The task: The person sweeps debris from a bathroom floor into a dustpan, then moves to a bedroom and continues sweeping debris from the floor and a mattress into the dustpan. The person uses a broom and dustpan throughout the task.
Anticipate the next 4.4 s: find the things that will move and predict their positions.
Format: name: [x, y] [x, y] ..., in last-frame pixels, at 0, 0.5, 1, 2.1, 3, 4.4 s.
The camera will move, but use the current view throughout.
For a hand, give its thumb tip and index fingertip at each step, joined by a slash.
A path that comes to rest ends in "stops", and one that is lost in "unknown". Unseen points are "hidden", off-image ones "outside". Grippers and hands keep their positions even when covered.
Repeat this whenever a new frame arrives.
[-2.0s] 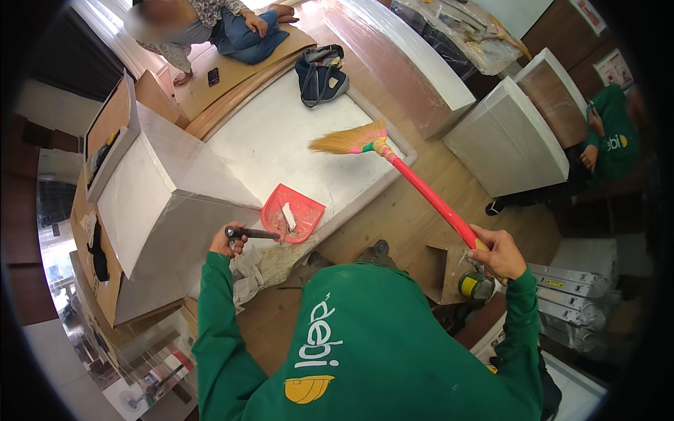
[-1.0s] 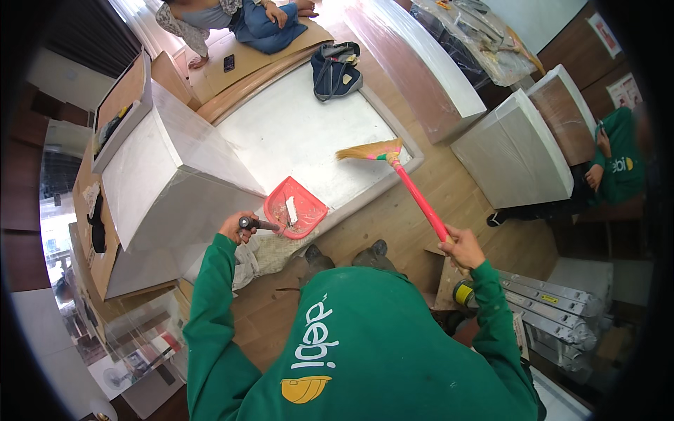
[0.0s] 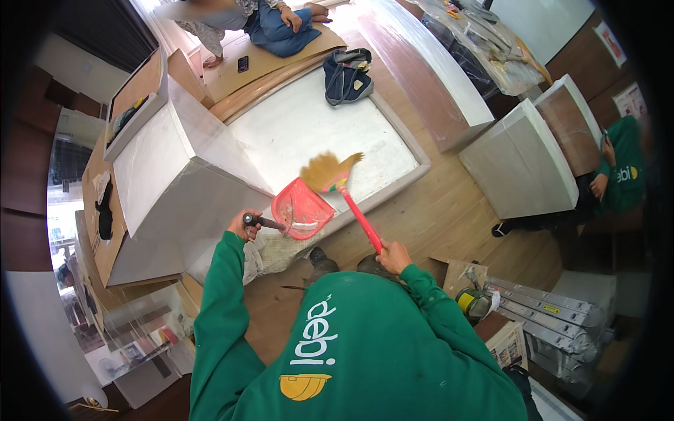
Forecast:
straw broom with red handle: [347, 197] [403, 184] [378, 200] [351, 209] [391, 179] [400, 182]
red dustpan with long black handle: [300, 210] [296, 211] [299, 209] [297, 209] [311, 194] [312, 193]
left hand: [255, 211]/[258, 214] [256, 211]/[255, 218] [256, 210]/[256, 216] [256, 214]/[256, 221] [285, 216]/[293, 220] [321, 296]/[328, 296]
right hand: [381, 257]/[385, 239] [459, 266]/[459, 240] [446, 283]/[447, 256] [403, 274]/[405, 251] [442, 227]/[440, 215] [432, 228]/[431, 217]

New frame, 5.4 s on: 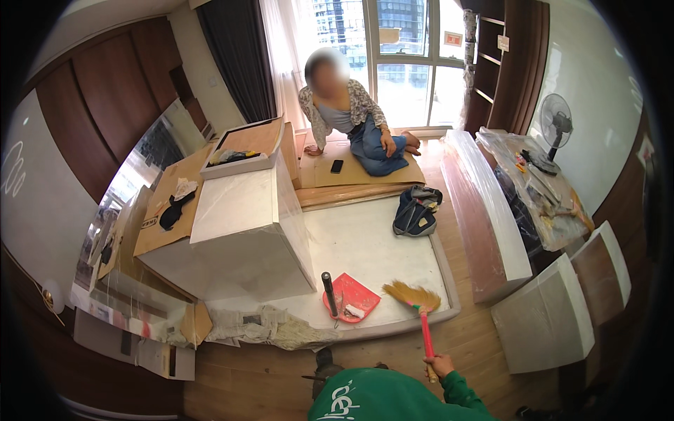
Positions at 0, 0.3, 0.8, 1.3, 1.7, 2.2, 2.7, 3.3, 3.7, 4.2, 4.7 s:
straw broom with red handle: [424, 320] [424, 320] [424, 324] [445, 329] [471, 359] [447, 399] [442, 385] [431, 378] [430, 386] [427, 388] [425, 390]
left hand: [307, 385]/[314, 387] [297, 400]/[303, 402] [298, 363]/[301, 360] [303, 333]/[307, 332] [308, 314]/[310, 308] [303, 315]/[304, 307] [300, 306]/[304, 304] [304, 300]/[310, 303] [312, 276]/[317, 289] [330, 269]/[324, 280] [335, 278]/[326, 283]
right hand: [425, 359]/[426, 359] [424, 355]/[423, 357] [423, 359]/[422, 363] [427, 398]/[433, 398] [423, 409]/[425, 413] [415, 410]/[413, 410] [409, 406]/[409, 407] [404, 407]/[405, 407] [404, 410]/[404, 411] stops

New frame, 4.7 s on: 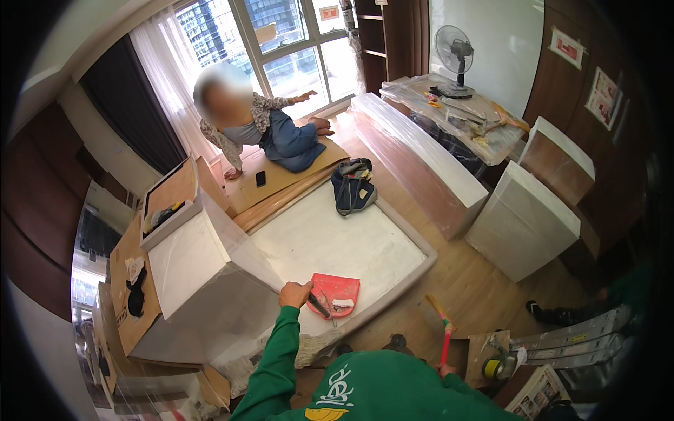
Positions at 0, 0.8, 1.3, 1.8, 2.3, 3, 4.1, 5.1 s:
straw broom with red handle: [447, 338] [439, 342] [431, 353] [436, 360] [439, 363] [485, 340] [540, 313] [569, 329]
red dustpan with long black handle: [332, 297] [326, 297] [321, 296] [360, 285] [414, 291] [469, 284] [571, 275] [577, 264]
left hand: [309, 285]/[303, 293] [289, 300]/[289, 304] [283, 312]/[285, 311] [272, 316]/[276, 310] [338, 302]/[340, 299] [458, 269]/[455, 268] [576, 221]/[575, 222] [596, 229]/[592, 230]
right hand: [437, 366]/[438, 367] [428, 370]/[427, 372] [420, 380]/[417, 382] [419, 386]/[418, 389] [420, 380]/[421, 382] [467, 359]/[465, 364] [525, 319]/[524, 321] [564, 329]/[564, 329]

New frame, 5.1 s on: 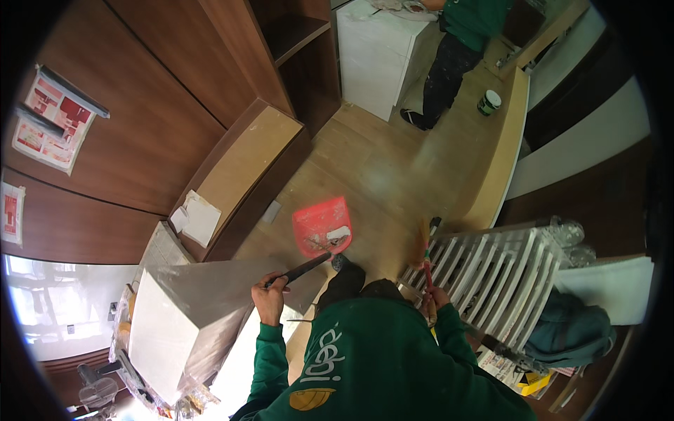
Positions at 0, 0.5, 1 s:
straw broom with red handle: [428, 267] [374, 193] [280, 192]
red dustpan with long black handle: [321, 230] [285, 220] [296, 223]
left hand: [282, 278]/[282, 275] [280, 276]/[274, 271] [318, 277]/[313, 279]
right hand: [427, 288]/[428, 291] [400, 224]/[400, 223] [317, 190]/[317, 191]

